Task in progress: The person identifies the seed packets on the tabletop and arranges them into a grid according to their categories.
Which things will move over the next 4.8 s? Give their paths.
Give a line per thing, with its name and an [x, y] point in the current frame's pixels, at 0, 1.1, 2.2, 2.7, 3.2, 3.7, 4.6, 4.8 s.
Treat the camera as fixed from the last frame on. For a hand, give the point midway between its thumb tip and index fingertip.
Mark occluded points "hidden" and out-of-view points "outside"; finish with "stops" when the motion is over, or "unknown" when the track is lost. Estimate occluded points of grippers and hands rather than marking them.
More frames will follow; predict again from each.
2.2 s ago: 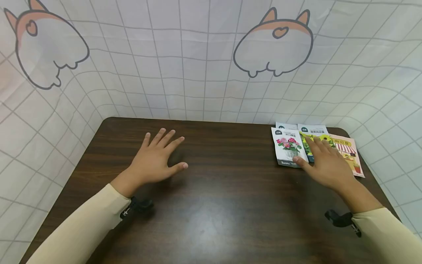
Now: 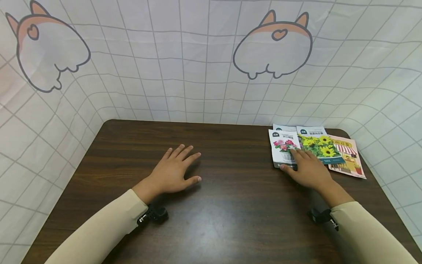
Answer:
white seed packet with pink lotus flowers: [286, 149] [275, 151] stops
right hand: [282, 156] [274, 158] [295, 151] stops

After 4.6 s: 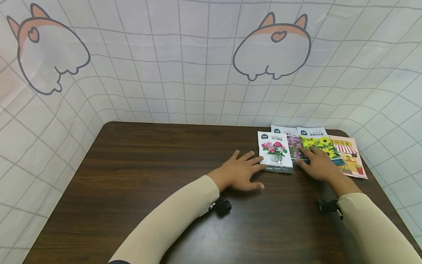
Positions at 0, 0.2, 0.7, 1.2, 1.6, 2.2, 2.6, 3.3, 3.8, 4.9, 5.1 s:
white seed packet with pink lotus flowers: [274, 153] [274, 153] [271, 153] [268, 154] [262, 155] [255, 158] [254, 160] [254, 160] [253, 160] [242, 166] [239, 169]

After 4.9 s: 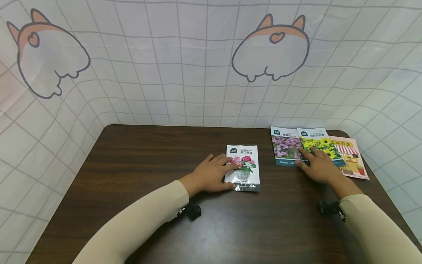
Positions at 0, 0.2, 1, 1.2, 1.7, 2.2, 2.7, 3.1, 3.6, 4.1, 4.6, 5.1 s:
white seed packet with pink lotus flowers: [242, 167] [239, 169] [230, 175] [229, 176] [222, 181] [217, 184] [212, 187] [209, 191] [207, 194] [205, 199] [204, 201] [202, 203]
left hand: [236, 174] [234, 176] [224, 183] [223, 184] [217, 187] [211, 192] [206, 195] [205, 197] [202, 201] [201, 205] unknown

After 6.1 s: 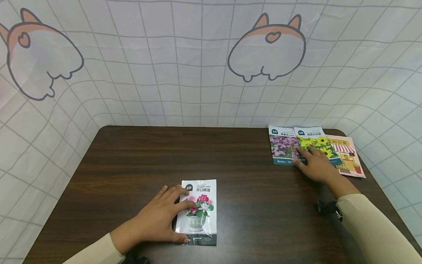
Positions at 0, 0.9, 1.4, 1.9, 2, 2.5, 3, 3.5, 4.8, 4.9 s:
seed packet with purple flowers: [285, 146] [284, 145] [284, 145] [284, 146] [283, 147] [280, 150] [278, 153] [277, 159] [274, 173] [273, 174]
right hand: [291, 153] [290, 149] [282, 148] [280, 151] [279, 152] [277, 155] [276, 159] [274, 165] [272, 180] [272, 180]

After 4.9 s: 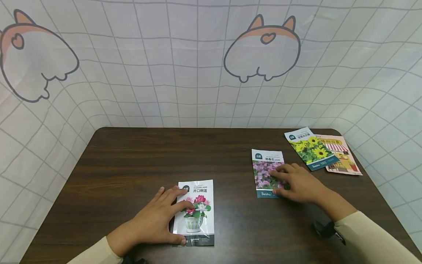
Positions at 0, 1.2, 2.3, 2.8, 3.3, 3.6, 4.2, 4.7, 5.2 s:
seed packet with purple flowers: [270, 173] [266, 188] [260, 201] [259, 208] [258, 212] stops
right hand: [268, 180] [264, 195] [258, 208] [257, 215] [257, 219] [256, 220] [256, 220] [260, 206] [285, 158]

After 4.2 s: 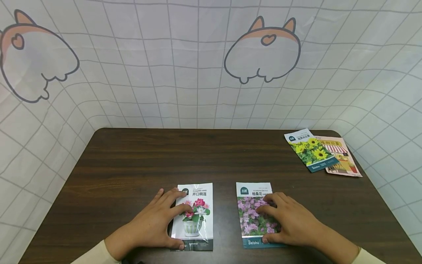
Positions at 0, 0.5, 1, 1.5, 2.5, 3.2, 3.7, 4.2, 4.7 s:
seed packet with yellow sunflowers: [310, 150] [310, 150] [310, 150] [310, 150] [301, 150] [297, 150] [290, 151] [282, 151] [275, 151]
right hand: [256, 221] [260, 207] [285, 160] [305, 154] [298, 159] [291, 157] [285, 159] [277, 159] [271, 158]

